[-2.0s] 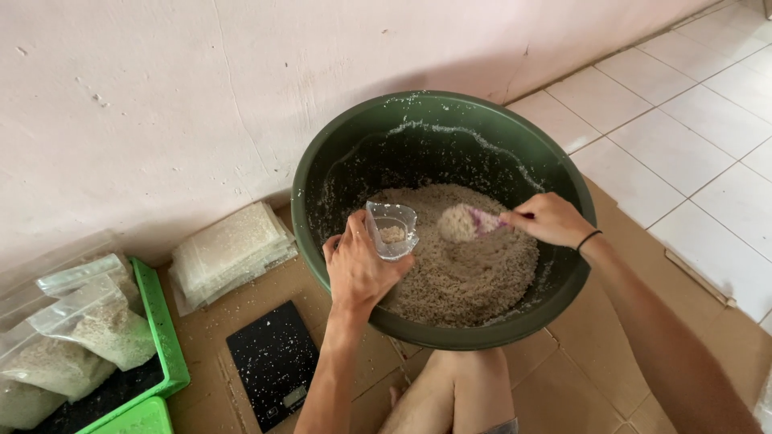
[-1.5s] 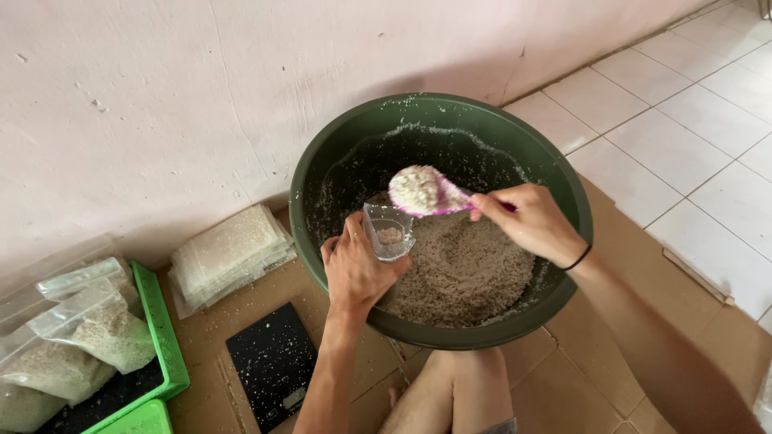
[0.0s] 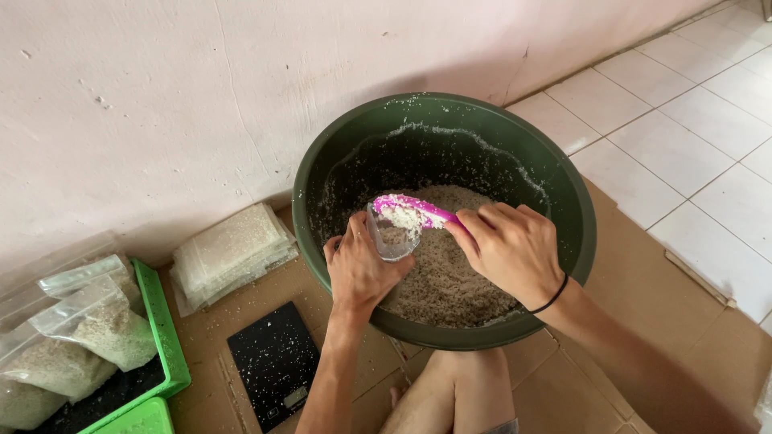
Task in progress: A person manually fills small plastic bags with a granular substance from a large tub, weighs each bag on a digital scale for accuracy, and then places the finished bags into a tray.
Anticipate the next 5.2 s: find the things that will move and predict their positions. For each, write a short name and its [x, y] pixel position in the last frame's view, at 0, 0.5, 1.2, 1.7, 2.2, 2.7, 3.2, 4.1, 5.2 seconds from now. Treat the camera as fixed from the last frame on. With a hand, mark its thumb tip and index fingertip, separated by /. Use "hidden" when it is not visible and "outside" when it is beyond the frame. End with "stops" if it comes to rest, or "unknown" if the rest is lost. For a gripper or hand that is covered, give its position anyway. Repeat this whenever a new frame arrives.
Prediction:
pink plastic scoop: [432, 213] [457, 191] [515, 234] [515, 234] [515, 234] [515, 234] [484, 253] [488, 230] [473, 217]
clear zip bag of grains: [394, 235] [393, 233] [402, 244] [413, 257] [407, 263] [405, 250] [408, 255] [419, 255] [420, 249]
left hand: [415, 258]/[369, 221] [414, 259]/[369, 222] [431, 257]/[384, 238] [392, 254]/[390, 245] [378, 254]/[382, 259] [387, 257]/[394, 222] [423, 282]/[395, 228] [417, 293]/[407, 229] [432, 275]/[398, 230]
right hand: [451, 225]/[460, 220] [479, 202]/[487, 202] [418, 265]/[422, 260] [438, 247]/[439, 247] [444, 248]/[444, 254] [432, 261]/[431, 265] [508, 221]/[510, 220] [499, 224]/[513, 226] [504, 225]/[495, 225]

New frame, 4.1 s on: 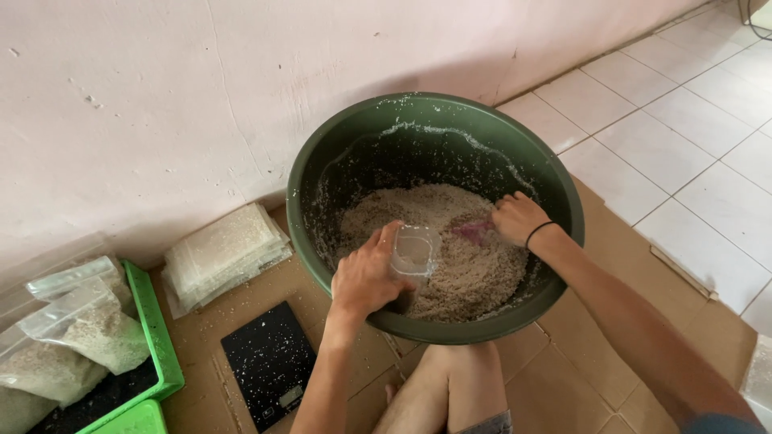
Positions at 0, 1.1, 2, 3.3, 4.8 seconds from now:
pink plastic scoop: [480, 229] [465, 216] [455, 222] [479, 231] [457, 263]
clear zip bag of grains: [413, 254] [414, 247] [414, 249] [419, 251] [314, 186]
left hand: [412, 292]/[401, 228] [426, 274]/[392, 229] [429, 276]/[390, 229] [400, 283]/[400, 231] [242, 182]/[248, 177]
right hand: [491, 223]/[505, 225] [496, 224]/[487, 224] [485, 230]/[475, 220] [507, 243]/[512, 246] [354, 148]/[358, 157]

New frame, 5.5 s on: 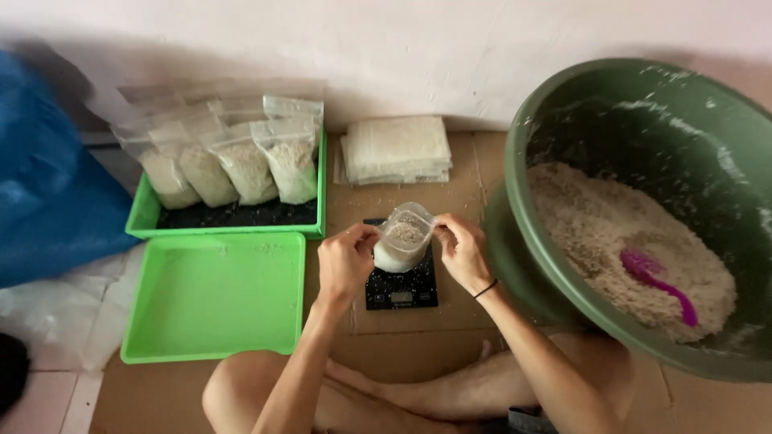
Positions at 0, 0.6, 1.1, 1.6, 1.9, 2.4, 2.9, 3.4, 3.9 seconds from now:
clear zip bag of grains: [403, 239] [410, 242] [411, 245] [411, 245] [411, 245] [411, 243] [429, 219] [669, 210] [600, 249]
left hand: [374, 236]/[378, 234] [385, 249]/[385, 236] [364, 277]/[368, 272] [368, 277]/[373, 272] [368, 277]/[372, 272] [386, 261]/[382, 234] [398, 205]/[396, 215] [634, 172]/[638, 176] [584, 223]/[580, 223]
right hand: [431, 229]/[429, 232] [440, 240]/[435, 230] [442, 262]/[439, 256] [441, 264]/[437, 260] [439, 263]/[436, 259] [437, 248]/[436, 237] [466, 223]/[473, 226] [729, 234]/[742, 238] [674, 267]/[673, 275]

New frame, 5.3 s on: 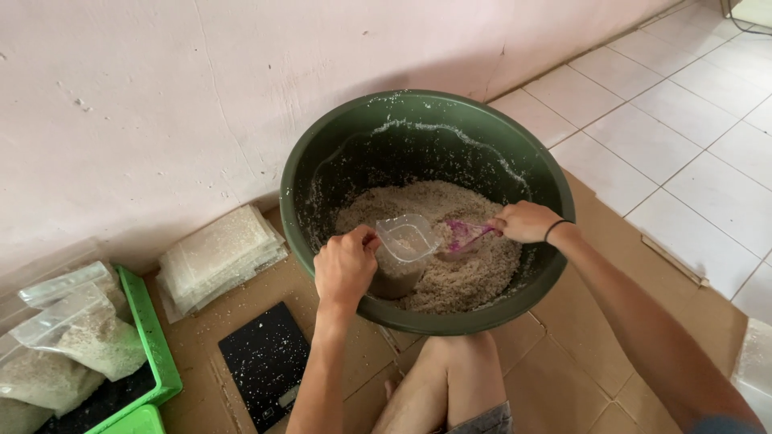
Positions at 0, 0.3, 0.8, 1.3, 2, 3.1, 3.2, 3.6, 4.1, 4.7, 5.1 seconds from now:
pink plastic scoop: [473, 234] [466, 207] [457, 212] [470, 187] [465, 231] [460, 208] [460, 210] [459, 212] [457, 214] stops
right hand: [491, 221]/[506, 242] [498, 210]/[499, 228] [485, 223]/[489, 224] [500, 201]/[497, 202] [485, 228]/[497, 250] [493, 215]/[487, 212] [492, 215]/[488, 211] [494, 216]/[484, 210] [489, 217]/[486, 215] stops

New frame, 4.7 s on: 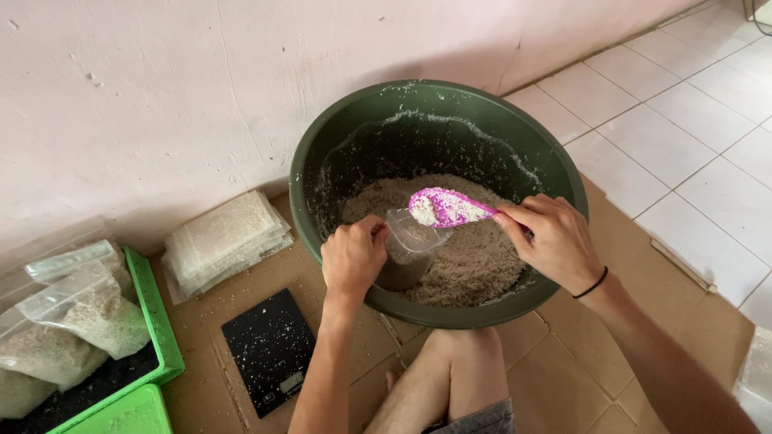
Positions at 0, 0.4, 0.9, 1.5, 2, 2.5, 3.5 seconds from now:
pink plastic scoop: [467, 210] [464, 211] [490, 202] [463, 249] stops
clear zip bag of grains: [411, 242] [411, 243] [411, 242] [403, 242] [389, 213] [211, 278] [253, 334]
left hand: [383, 233]/[379, 227] [383, 232]/[378, 229] [382, 234]/[379, 222] [377, 236]/[374, 233] [352, 219]/[353, 214] [170, 293]/[165, 290] [234, 366]/[225, 347]
right hand: [502, 214]/[495, 209] [498, 215]/[495, 212] [516, 209]/[521, 224] [434, 236]/[436, 239] [422, 192]/[426, 196] [245, 233]/[252, 239] [283, 319]/[273, 308]

